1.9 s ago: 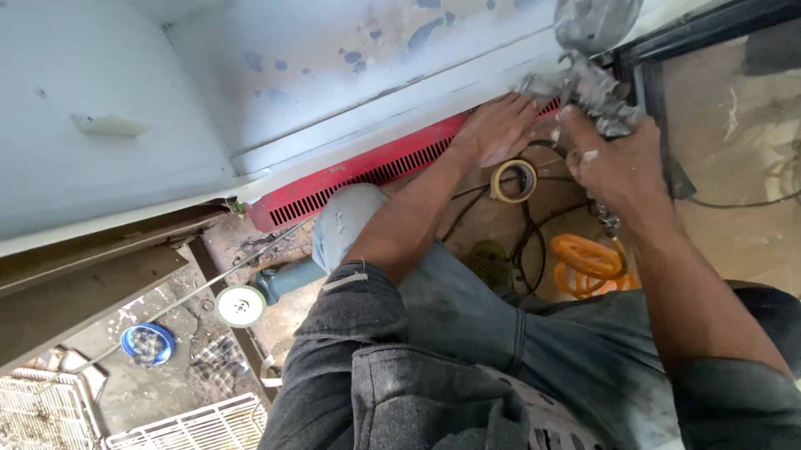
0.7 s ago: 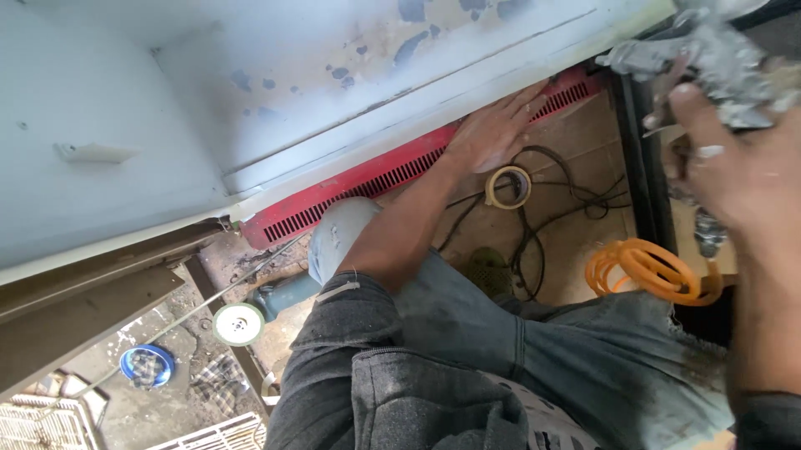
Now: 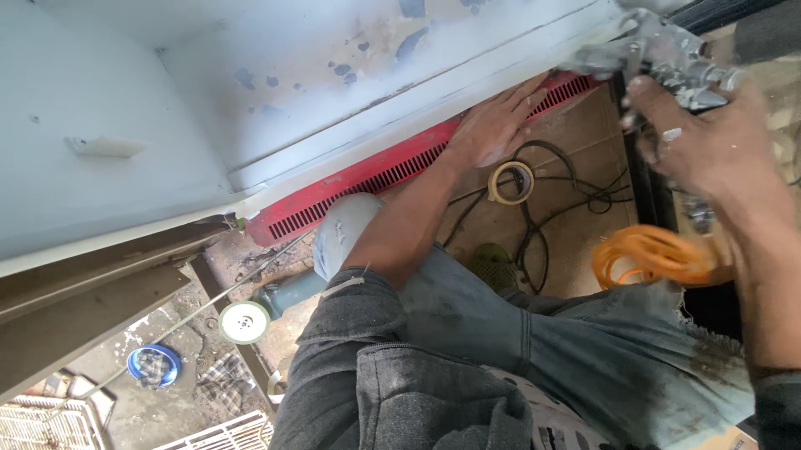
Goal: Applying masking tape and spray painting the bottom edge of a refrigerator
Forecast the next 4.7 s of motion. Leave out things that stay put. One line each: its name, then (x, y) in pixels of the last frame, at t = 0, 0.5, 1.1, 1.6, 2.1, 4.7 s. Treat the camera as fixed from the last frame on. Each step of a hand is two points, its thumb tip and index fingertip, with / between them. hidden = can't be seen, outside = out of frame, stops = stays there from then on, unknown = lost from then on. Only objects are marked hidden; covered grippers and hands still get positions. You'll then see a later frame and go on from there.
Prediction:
paint-covered metal spray gun with orange hose: (663, 56) (660, 54) (679, 34) (762, 50) hidden (783, 12)
left hand: (531, 128)/(548, 89) (531, 129)/(546, 88) (531, 127)/(546, 87) (522, 138)/(537, 96) (505, 169)/(512, 137) (513, 193)/(501, 179)
right hand: (634, 82)/(638, 102) (643, 83)/(649, 107) (664, 53)/(691, 54) (722, 70)/(749, 81) (800, 103)/(783, 99) (787, 41)/(731, 104)

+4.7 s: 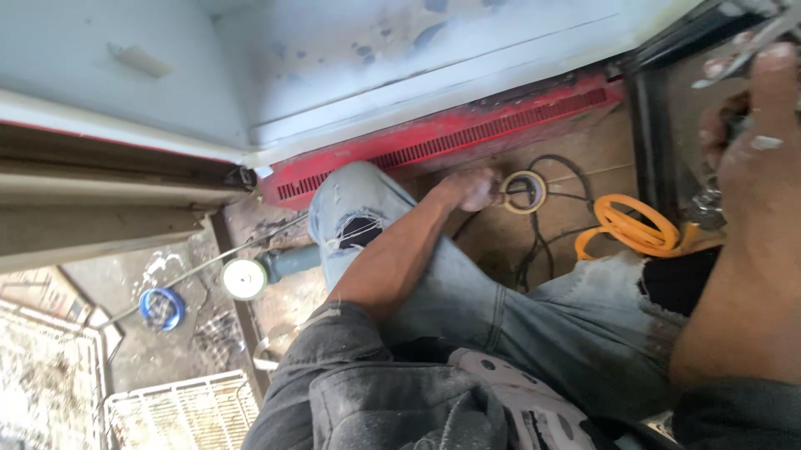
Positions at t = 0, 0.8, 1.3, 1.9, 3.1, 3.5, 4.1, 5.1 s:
paint-covered metal spray gun with orange hose: (766, 31) (713, 51) (677, 35) (587, 74) (447, 137) (432, 142) (666, 105) outside
left hand: (509, 199)/(501, 187) (501, 193)/(494, 184) (505, 189)/(495, 177) (463, 168)/(465, 138) (393, 178)/(411, 143) (392, 178)/(404, 145) (479, 186)/(472, 161) (481, 150)/(475, 149)
right hand: (769, 59)/(718, 122) (725, 68)/(718, 95) (691, 85)/(654, 100) (569, 102)/(617, 100) (432, 159)/(453, 166) (403, 168)/(433, 185) (640, 131)/(668, 146) (645, 6)/(664, 2)

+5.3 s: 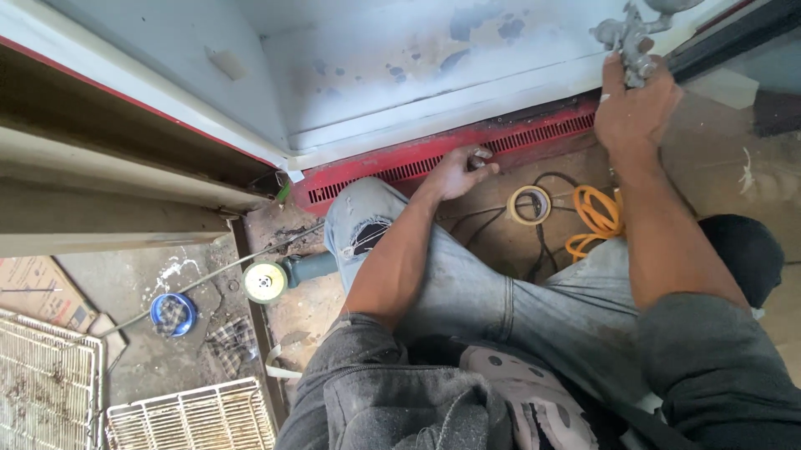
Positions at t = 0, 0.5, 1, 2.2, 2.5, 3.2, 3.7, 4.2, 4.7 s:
paint-covered metal spray gun with orange hose: (628, 40) (591, 37) (605, 12) (617, 32) (467, 56) (510, 48) (369, 61) (549, 40) (440, 76)
left hand: (498, 165)/(491, 163) (498, 166)/(490, 163) (502, 166)/(493, 164) (500, 167)/(492, 158) (464, 167)/(462, 170) (442, 158)/(444, 168) (436, 157)/(434, 159) (439, 151)/(439, 161) (440, 155)/(440, 164)
right hand: (615, 54)/(628, 60) (573, 57)/(583, 80) (589, 30)/(589, 55) (601, 50)/(619, 52) (457, 76)/(460, 94) (491, 61)/(495, 68) (364, 81)/(368, 99) (529, 58)/(538, 62) (433, 94)/(436, 109)

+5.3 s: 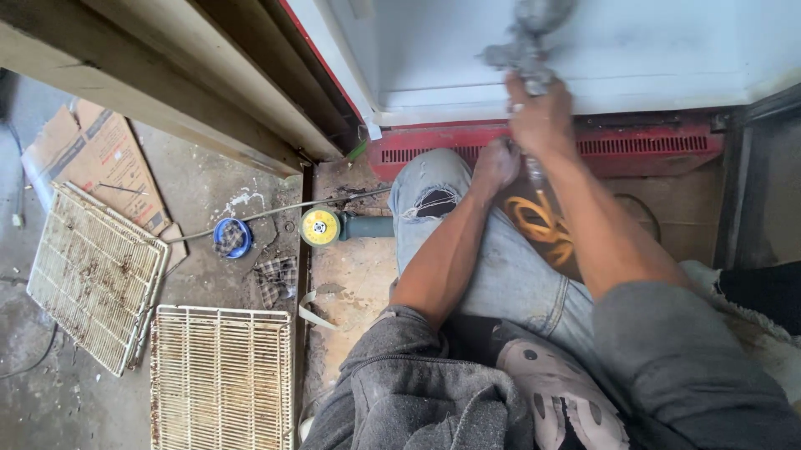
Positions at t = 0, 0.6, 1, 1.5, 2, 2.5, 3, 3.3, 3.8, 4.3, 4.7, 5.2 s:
paint-covered metal spray gun with orange hose: (526, 56) (674, 79) (534, 85) (647, 86) (612, 72) (557, 77) (770, 62) (742, 83) (776, 81) (781, 53) (754, 57) outside
left hand: (515, 145)/(513, 156) (518, 146)/(517, 157) (516, 151)/(513, 158) (520, 151)/(517, 163) (519, 149)/(516, 161) (519, 151)/(517, 158) (526, 149)/(522, 161) (530, 150)/(525, 164) (540, 151)/(531, 165) stops
right hand: (512, 75)/(510, 89) (647, 92)/(651, 105) (525, 101)/(520, 122) (625, 99)/(633, 101) (593, 84)/(585, 103) (545, 92)/(541, 118) (742, 77)/(764, 80) (721, 98)/(740, 107) (750, 96)/(775, 110) (753, 71)/(783, 79) (731, 73)/(767, 89) (784, 65)/(771, 82)

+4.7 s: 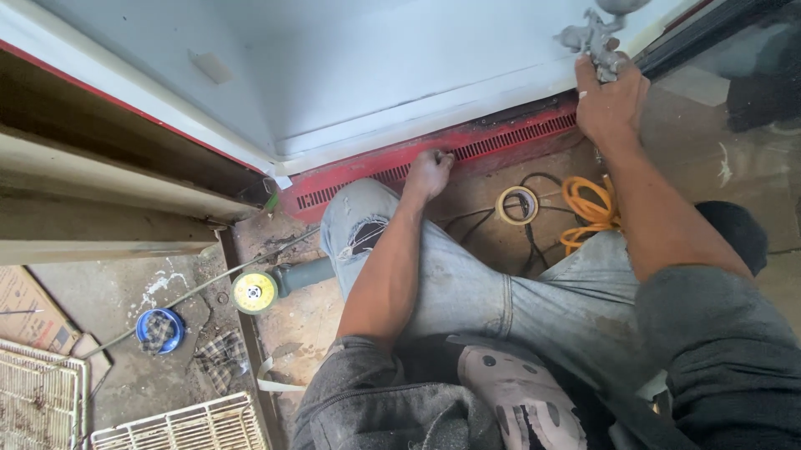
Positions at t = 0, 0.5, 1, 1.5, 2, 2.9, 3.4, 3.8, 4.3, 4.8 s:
paint-covered metal spray gun with orange hose: (596, 42) (637, 28) (660, 47) (520, 58) (493, 58) (466, 62) (446, 55) (441, 69) (356, 84) (407, 81)
right hand: (582, 60)/(614, 67) (618, 51)/(613, 66) (640, 68)/(656, 56) (510, 83)/(539, 82) (501, 87)/(505, 60) (462, 79)/(478, 97) (444, 76)/(467, 80) (436, 92)/(469, 102) (359, 104)/(375, 118) (406, 102)/(432, 97)

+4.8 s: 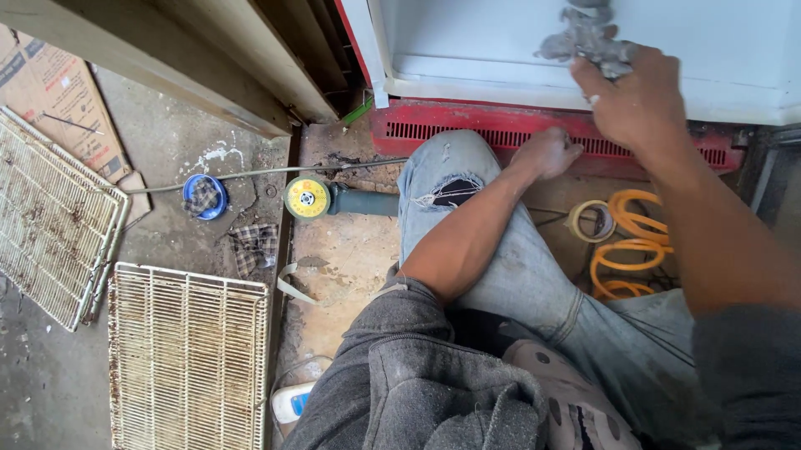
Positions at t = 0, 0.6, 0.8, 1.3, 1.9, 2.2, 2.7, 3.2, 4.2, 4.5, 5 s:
paint-covered metal spray gun with orange hose: (588, 40) outside (775, 41) (735, 123) (609, 87) (509, 88) (648, 112) (653, 80) (595, 33) outside (652, 68)
left hand: (580, 148)/(564, 162) (576, 147)/(561, 159) (568, 145)/(552, 162) (531, 128)/(534, 135) (524, 114)/(529, 119) (524, 114)/(531, 119) (529, 116)/(532, 121) (530, 117)/(534, 121) (535, 113)/(534, 117) stops
right hand: (575, 64)/(603, 70) (595, 16)/(591, 35) (736, 57)/(760, 89) (702, 129)/(692, 164) (586, 107)/(593, 124) (502, 110)/(515, 105) (626, 125)/(626, 131) (635, 92)/(618, 119) (579, 52)/(575, 54) (515, 20)/(525, 30) (627, 84)/(613, 103)

